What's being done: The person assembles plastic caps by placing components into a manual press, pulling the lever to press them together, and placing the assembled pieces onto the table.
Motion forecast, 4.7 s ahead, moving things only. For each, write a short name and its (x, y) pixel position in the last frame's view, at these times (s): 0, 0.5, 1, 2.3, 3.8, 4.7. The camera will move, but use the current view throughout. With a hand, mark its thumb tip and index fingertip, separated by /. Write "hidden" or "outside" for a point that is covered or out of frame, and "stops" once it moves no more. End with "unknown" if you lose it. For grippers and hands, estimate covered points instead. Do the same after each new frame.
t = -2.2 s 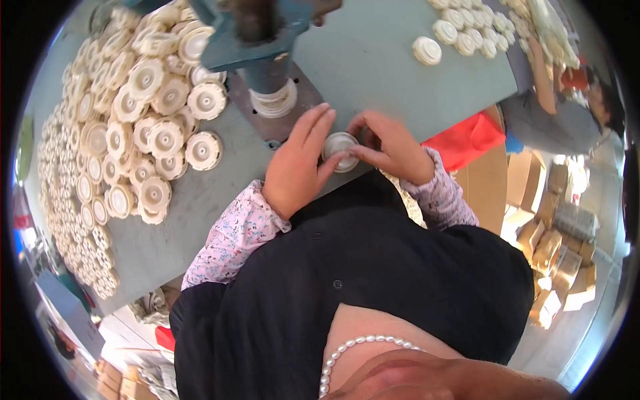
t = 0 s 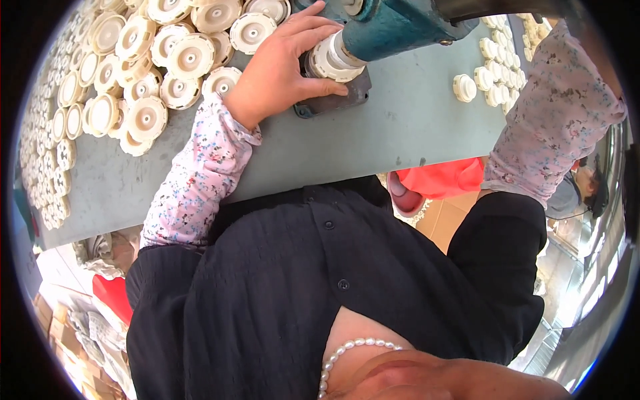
metal press lever with red knob: hidden (439, 91) outside hidden hidden outside
round white plastic cap: (335, 60) (334, 59) (284, 22) hidden hidden hidden
round white plastic cap: hidden hidden hidden (353, 91) (329, 69) hidden
left hand: (341, 85)/(342, 34) (335, 89)/(345, 28) (290, 47)/outside (348, 129)/(329, 31) (345, 95)/(332, 43) (320, 59)/outside

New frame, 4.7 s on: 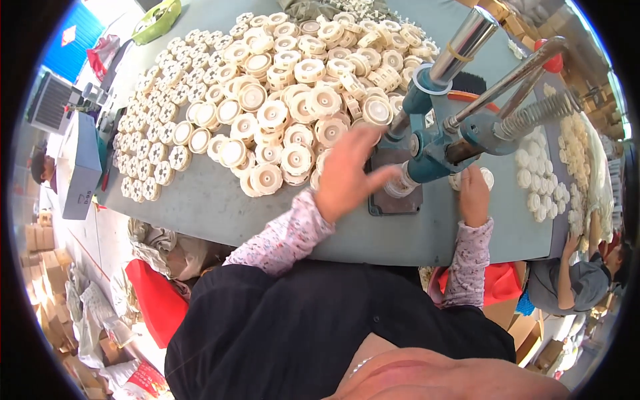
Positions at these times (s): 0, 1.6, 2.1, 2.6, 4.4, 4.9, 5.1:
metal press lever with red knob: (505, 85) hidden (470, 202) (503, 87) hidden hidden hidden
round white plastic cap: (482, 180) (399, 178) (396, 177) (396, 172) hidden hidden hidden
round white plastic cap: (457, 180) (457, 180) (457, 180) (457, 180) (401, 176) stops
left hand: (394, 174)/(379, 125) (392, 195)/(400, 156) (390, 196)/(401, 157) (399, 186)/(408, 151) (404, 194)/(406, 158) stops

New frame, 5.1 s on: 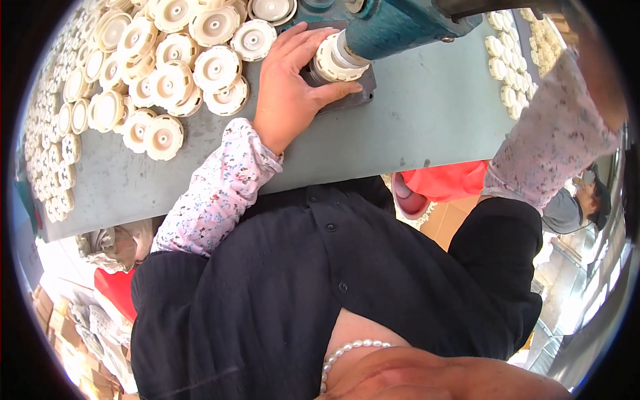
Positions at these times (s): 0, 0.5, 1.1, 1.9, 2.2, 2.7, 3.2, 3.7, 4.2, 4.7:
metal press lever with red knob: hidden (549, 65) (522, 80) (421, 76) hidden hidden hidden hidden hidden hidden
round white plastic cap: (340, 59) (339, 58) (336, 58) (357, 65) (344, 34) hidden hidden hidden hidden hidden
round white plastic cap: hidden hidden hidden hidden hidden hidden (464, 16) (464, 16) (464, 16) (420, 70)
round white plastic cap: hidden hidden hidden (510, 27) (510, 27) (510, 27) (501, 14) (498, 16) (471, 13) (444, 30)
round white plastic cap: hidden hidden hidden hidden hidden hidden hidden (465, 46) (465, 59) (464, 79)
round white plastic cap: hidden hidden hidden hidden hidden hidden hidden (465, 80) (470, 92) (478, 111)
left hand: (350, 85)/(336, 36) (355, 84)/(330, 30) (347, 88)/(332, 35) (330, 78)/(290, 1) (301, 56)/outside (243, 45)/(231, 18) (294, 38)/(284, 12) (298, 58)/(303, 37) (314, 55)/(310, 25) (339, 75)/(328, 31)

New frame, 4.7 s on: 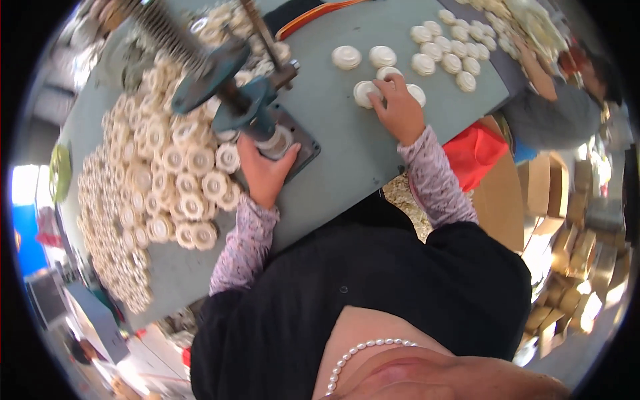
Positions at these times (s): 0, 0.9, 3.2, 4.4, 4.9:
metal press lever with red knob: (260, 30) hidden (332, 119) outside hidden
round white plastic cap: (366, 94) (327, 145) (289, 141) hidden hidden
round white plastic cap: (346, 57) (346, 57) (346, 57) hidden (286, 148)
round white plastic cap: (390, 78) (363, 87) stops
round white plastic cap: (413, 96) (395, 99) stops
left hand: (293, 147)/(266, 124) (300, 185)/(245, 145) (294, 171)/(255, 116) (291, 163)/(251, 129) (301, 171)/(263, 133)
right hand: (367, 100)/(372, 89) (325, 163)/(308, 162) (324, 184)/(339, 184) (340, 74)/(338, 62) (305, 157)/(291, 153)

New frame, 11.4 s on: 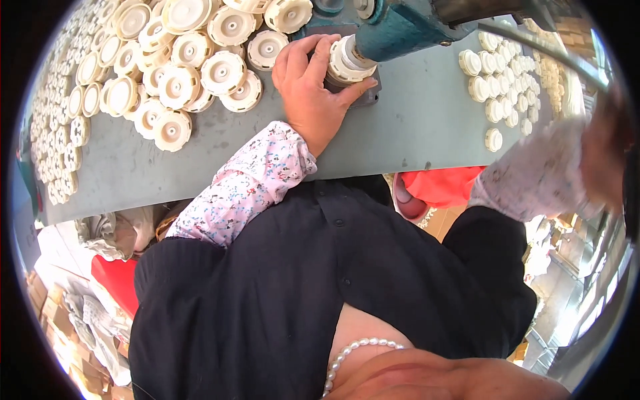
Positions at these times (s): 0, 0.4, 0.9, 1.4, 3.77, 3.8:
metal press lever with red knob: (540, 50) (463, 111) (461, 104) hidden (518, 72) (518, 72)
round white plastic cap: (350, 60) (347, 61) (347, 60) (315, 2) hidden hidden
round white plastic cap: (493, 139) (493, 139) (493, 139) (484, 133) (342, 62) (342, 61)
left hand: (365, 83)/(341, 39) (367, 85)/(340, 39) (357, 82)/(345, 38) (316, 29)/outside (346, 81)/(345, 32) (346, 80)/(344, 31)
right hand: (624, 163)/(599, 113) (422, 198)/(445, 203) (431, 217)/(439, 206) (485, 125)/(490, 126) (525, 137)/(526, 130) (536, 127)/(536, 113)

